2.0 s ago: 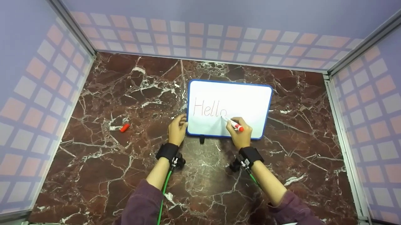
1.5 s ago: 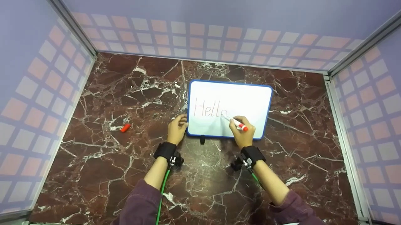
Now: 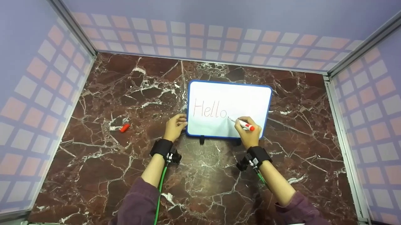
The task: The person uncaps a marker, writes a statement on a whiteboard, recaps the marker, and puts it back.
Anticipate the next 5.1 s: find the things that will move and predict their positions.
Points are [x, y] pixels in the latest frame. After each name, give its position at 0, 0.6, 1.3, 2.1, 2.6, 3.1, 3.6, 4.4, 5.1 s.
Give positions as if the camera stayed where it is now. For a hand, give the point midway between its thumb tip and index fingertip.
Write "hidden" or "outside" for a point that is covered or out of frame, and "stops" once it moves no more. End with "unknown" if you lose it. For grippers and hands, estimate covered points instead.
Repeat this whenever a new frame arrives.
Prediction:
white marker with red end: [244, 124] [245, 122] [244, 123] [248, 120] [247, 125] [249, 121] [252, 122] [251, 124] [254, 121]
right hand: [236, 118] [236, 115] [237, 116] [240, 113] [240, 118] [242, 114] [245, 116] [244, 118] [247, 114]

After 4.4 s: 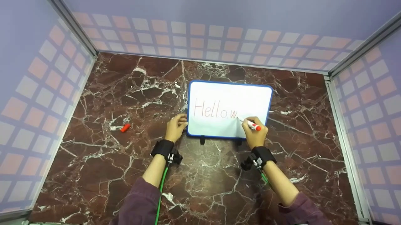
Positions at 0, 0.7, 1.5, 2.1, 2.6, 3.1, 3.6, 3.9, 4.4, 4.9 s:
white marker with red end: [251, 124] [254, 121] [252, 126] [251, 125] [258, 120] [257, 121] [256, 126] [256, 126] [257, 123] [260, 121]
right hand: [244, 117] [248, 114] [246, 119] [244, 117] [251, 113] [252, 114] [251, 119] [250, 119] [251, 116] [254, 114]

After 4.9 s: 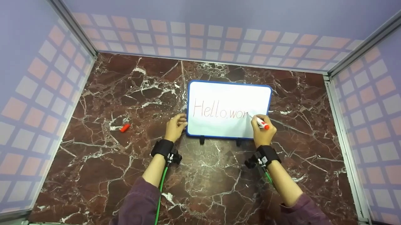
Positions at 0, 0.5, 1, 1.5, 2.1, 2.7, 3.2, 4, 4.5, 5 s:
white marker with red end: [259, 121] [263, 118] [264, 116] [264, 117] [262, 125] [266, 126] [269, 123] [265, 124] [267, 125] [269, 120]
right hand: [253, 114] [258, 111] [259, 108] [258, 110] [256, 118] [260, 118] [263, 116] [259, 118] [261, 118] [263, 112]

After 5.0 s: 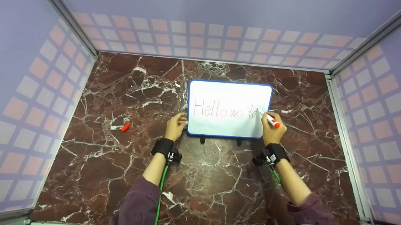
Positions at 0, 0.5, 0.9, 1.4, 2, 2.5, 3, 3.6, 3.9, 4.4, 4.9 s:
white marker with red end: [269, 119] [270, 117] [269, 122] [268, 126] [273, 122] [274, 117] [273, 123] [273, 126] [274, 126] [280, 122] [284, 122]
left hand: [185, 116] [185, 116] [185, 116] [185, 116] [185, 116] [185, 116] [185, 116] [185, 116] [186, 115] [182, 114] [150, 110]
right hand: [264, 111] [264, 109] [263, 114] [262, 119] [267, 114] [269, 109] [268, 115] [268, 119] [268, 119] [275, 115] [280, 115]

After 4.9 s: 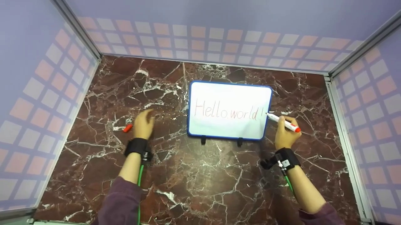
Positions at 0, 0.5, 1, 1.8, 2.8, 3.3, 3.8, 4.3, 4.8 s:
white marker with red end: [284, 122] [286, 124] [285, 123] [280, 116] [253, 121] [245, 124] [241, 126] [238, 129] [237, 129]
red marker cap: [128, 128] [128, 127] [128, 128] [158, 109] [207, 119] [215, 123] [219, 125] stops
left hand: [152, 111] [128, 120] [127, 126] [159, 106] [208, 116] [215, 120] [220, 123] stops
right hand: [279, 115] [280, 116] [280, 116] [277, 112] [254, 117] [247, 119] [242, 122] [239, 126] [238, 126]

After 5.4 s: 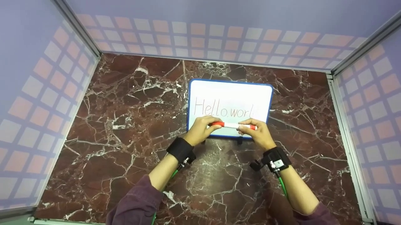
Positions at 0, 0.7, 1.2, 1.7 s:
white marker with red end: [237, 126] [236, 133] [231, 152] [224, 160]
red marker cap: [218, 124] [221, 130] [216, 150] [211, 159]
left hand: [220, 123] [216, 120] [172, 100] [165, 103]
right hand: [236, 124] [235, 133] [231, 150] [225, 158]

